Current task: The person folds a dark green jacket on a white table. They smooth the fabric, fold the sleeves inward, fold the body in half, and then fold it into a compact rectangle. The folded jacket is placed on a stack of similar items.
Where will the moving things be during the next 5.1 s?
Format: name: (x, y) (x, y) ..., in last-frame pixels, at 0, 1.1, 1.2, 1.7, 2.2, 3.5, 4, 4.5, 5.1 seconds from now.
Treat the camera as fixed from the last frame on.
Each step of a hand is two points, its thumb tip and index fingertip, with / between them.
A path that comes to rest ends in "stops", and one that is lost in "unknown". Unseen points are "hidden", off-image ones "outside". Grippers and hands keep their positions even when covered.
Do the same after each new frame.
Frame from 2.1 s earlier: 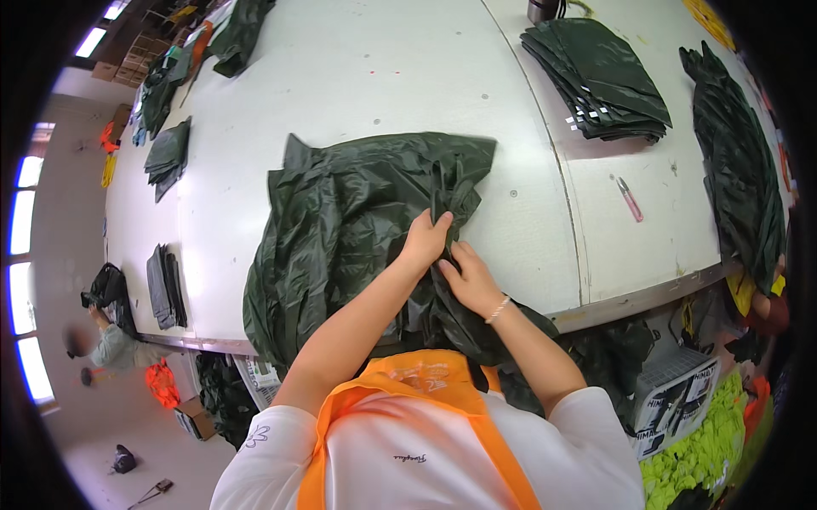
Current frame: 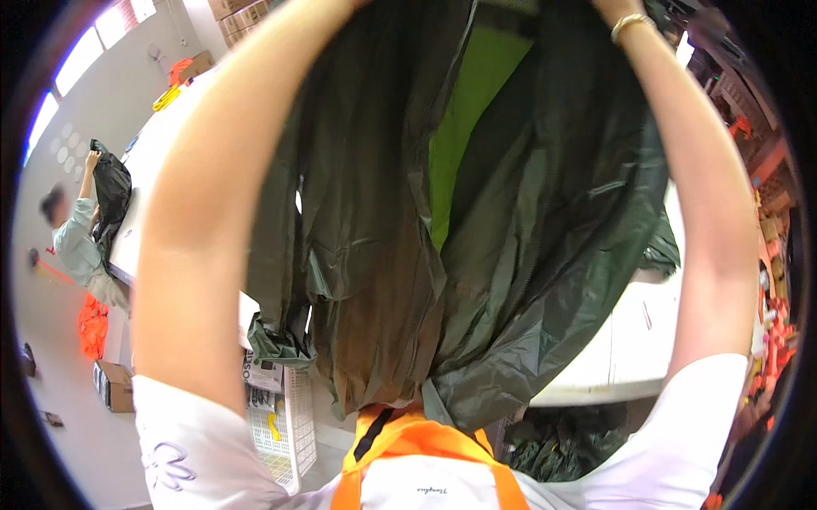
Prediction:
dark green jacket: (460, 204) (414, 265) (422, 272) (417, 256) (421, 254) (428, 258) (434, 272) (440, 276) (436, 279)
left hand: outside (376, 287)/(365, 256) (372, 296)/(360, 266) (372, 298)/(364, 272) (372, 290)/(398, 300) (393, 300)/(406, 303) (422, 314)/(427, 319) (430, 322)/(435, 327) (421, 328)/(423, 330)

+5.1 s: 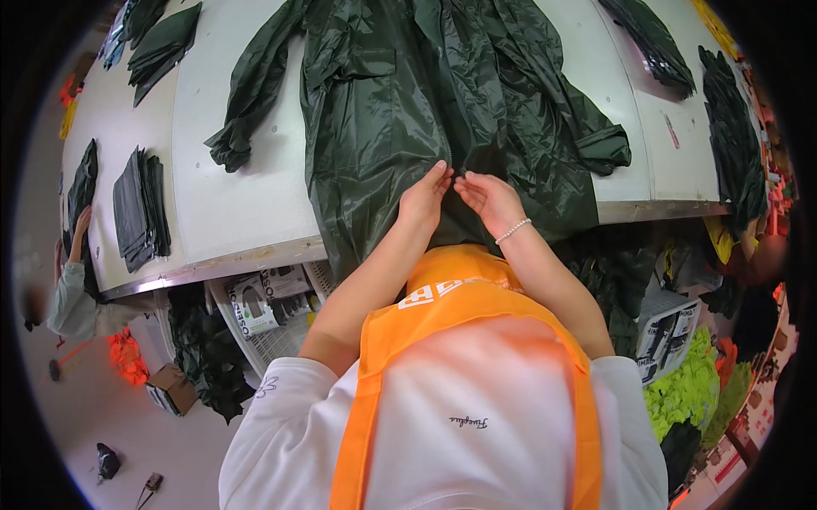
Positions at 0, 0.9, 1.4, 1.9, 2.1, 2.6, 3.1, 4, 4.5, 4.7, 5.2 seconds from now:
dark green jacket: (440, 102) (439, 96) (427, 118) (420, 99) (419, 88) (410, 81) (402, 67) (408, 82) (408, 79) (407, 87) (414, 103)
left hand: (441, 163)/(444, 165) (443, 206)/(443, 210) (457, 299)/(452, 312) (404, 177)/(404, 176) (399, 44)/(392, 34) (393, 8)/(388, 15) (390, 4)/(393, 10) (400, 36)/(397, 56) (351, 67)/(353, 76) (353, 115)/(354, 129) (414, 128)/(416, 148)
right hand: (469, 174)/(468, 178) (461, 186)/(459, 183) outside (420, 23)/outside (418, 17)/(416, 3) (402, 7)/(405, 7) (396, 5)/(396, 3) (405, 58)/(409, 56) (409, 55)/(416, 59) (445, 110)/(452, 112) (423, 143)/(426, 141)

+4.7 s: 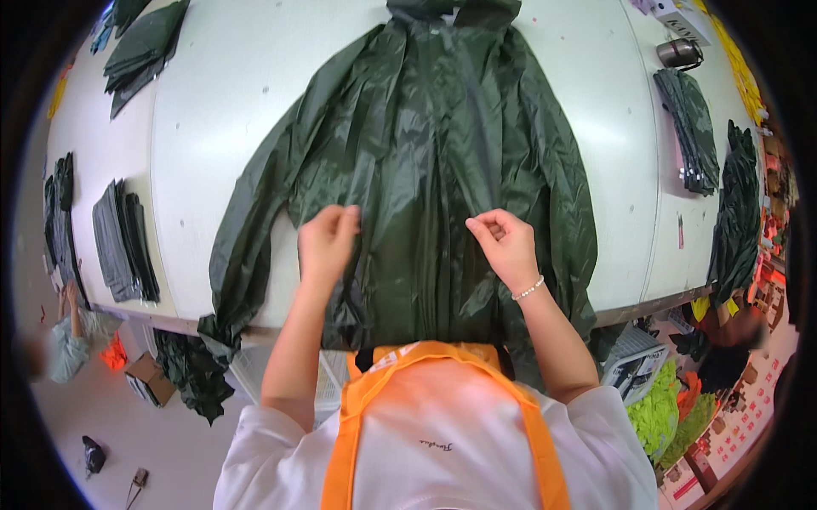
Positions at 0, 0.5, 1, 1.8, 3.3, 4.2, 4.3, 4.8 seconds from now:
dark green jacket: (428, 178) (432, 194) (435, 198) (438, 189) (443, 208) (448, 161) (450, 162) (454, 172)
left hand: (361, 207)/(360, 218) (428, 233)/(426, 251) (291, 217)/(291, 228) (231, 163)/(214, 156) (295, 320)/(274, 319) (453, 199)/(439, 215) (456, 196)/(448, 216) (462, 227)/(445, 224)
right hand: (467, 221)/(473, 218) (434, 247)/(437, 243) (521, 258)/(516, 262) (643, 171)/(653, 159) (605, 284)/(618, 285) (463, 215)/(466, 210) (457, 214)/(461, 210) (457, 206)/(465, 203)

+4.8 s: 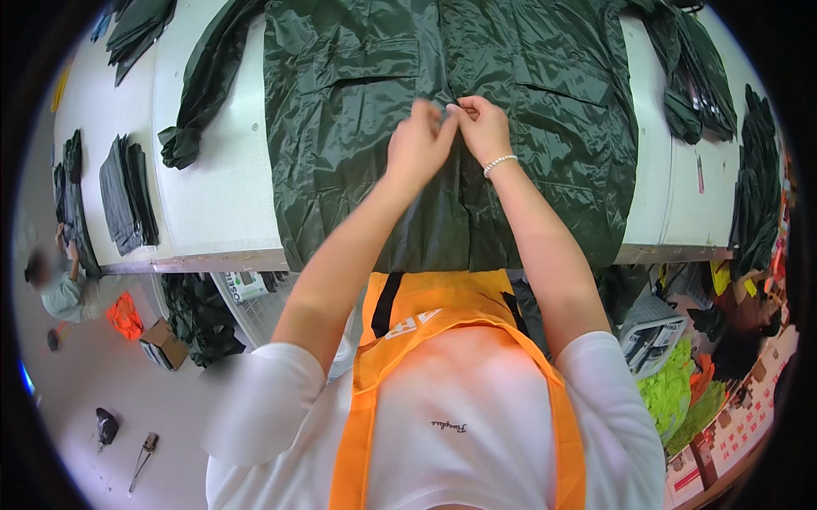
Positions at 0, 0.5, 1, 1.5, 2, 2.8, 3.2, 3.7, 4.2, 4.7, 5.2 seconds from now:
dark green jacket: (447, 83) (452, 86) (461, 73) (456, 66) (447, 83) (428, 78) (435, 75) (433, 84) (440, 85) (414, 68) (336, 88)
pink thread snips: (700, 173) (700, 173) (700, 173) (700, 173) (700, 171) (420, 69) (428, 57) (418, 53) (424, 56) (418, 67) (343, 130)
left hand: (454, 126)/(437, 128) (466, 211)/(448, 230) (460, 203)/(444, 226) (436, 216)/(430, 178) (389, 198)/(378, 159) (340, 76)/(328, 75) (305, 130)/(300, 127) (392, 117)/(396, 101) (401, 91)/(397, 89) (378, 89)/(375, 75) (154, 181)/(163, 177)
right hand: (449, 109)/(459, 109) (469, 232)/(471, 228) (457, 232)/(463, 234) (674, 147)/(677, 145) (692, 166)/(694, 167) (409, 79)/(433, 84) (417, 76)/(439, 82) (408, 74)/(427, 79) (409, 74)/(431, 79) (410, 76)/(434, 75) (351, 128)/(356, 122)

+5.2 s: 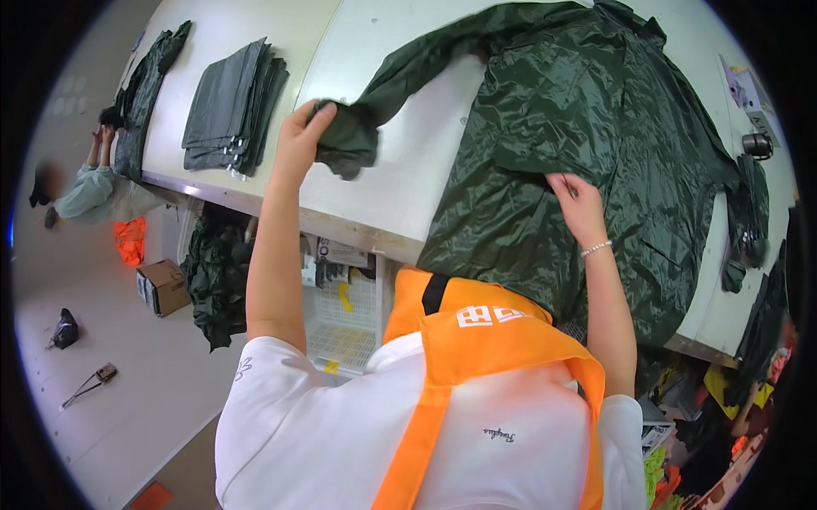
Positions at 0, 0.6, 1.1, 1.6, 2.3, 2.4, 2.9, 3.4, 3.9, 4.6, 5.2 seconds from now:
dark green jacket: (594, 159) (606, 207) (603, 204) (600, 194) (604, 203) (604, 203) (602, 199) (604, 204) (604, 207) (608, 210) (606, 214)
pink thread snips: (571, 189) (600, 244) (556, 248) (568, 256) (567, 251) (573, 252) (566, 251) (546, 255) (577, 248) (560, 267) (634, 285)
left hand: (337, 112)/(341, 115) (480, 201)/(489, 192) (506, 216)/(508, 219) (510, 241)/(511, 236) (497, 240)/(514, 213) (495, 244)/(511, 213) (507, 248)/(514, 233) (512, 246)/(519, 231) (506, 234)/(515, 221) (475, 149)/(475, 146) (492, 226)/(481, 217)
right hand: (552, 183)/(552, 180) (567, 234)/(563, 226) (533, 238)/(535, 221) (545, 250)/(544, 234) (539, 240)/(532, 238) (545, 240)/(537, 239) (551, 252)/(563, 233) (540, 258)/(551, 244) (545, 260)/(560, 224) (514, 250)/(531, 250) (621, 248)/(631, 265)

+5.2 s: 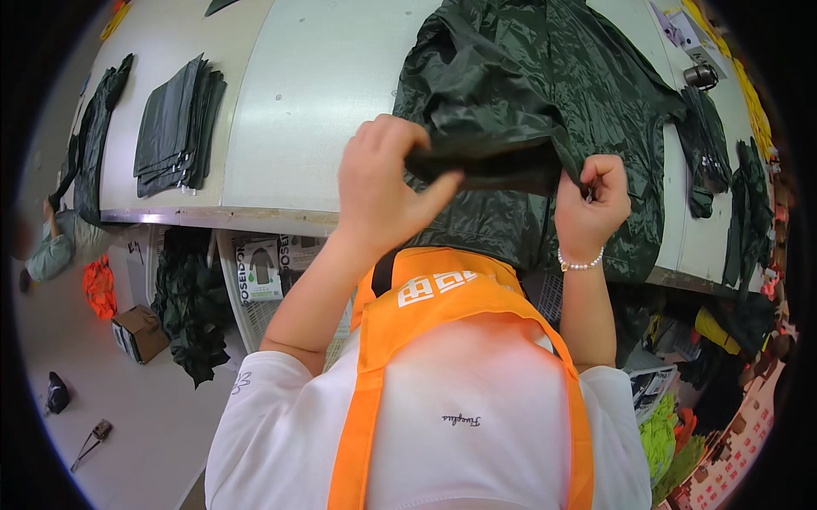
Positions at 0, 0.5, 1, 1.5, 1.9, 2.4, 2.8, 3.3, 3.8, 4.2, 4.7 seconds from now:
pink thread snips: (591, 191) (560, 178) (536, 205) (540, 197) (546, 173) (530, 176) (533, 171) (525, 166) (528, 162) (538, 188) (542, 228)
left hand: (428, 160)/(412, 150) (439, 167)/(461, 151) (456, 173)/(477, 169) (482, 188)/(479, 173) (482, 182)/(477, 173) (486, 188)/(480, 173) (481, 160)/(477, 158) (490, 164)/(481, 158) (491, 170)/(490, 158) (472, 170)/(494, 162) (436, 182)/(428, 186)
right hand: (567, 160)/(582, 173) (522, 187)/(545, 167) (502, 192)/(505, 180) (506, 180)/(510, 173) (509, 163)/(517, 156) (504, 171)/(507, 169) (541, 168)/(540, 161) (516, 173)/(526, 161) (521, 167)/(528, 154) (500, 192)/(513, 176) (526, 209)/(536, 215)

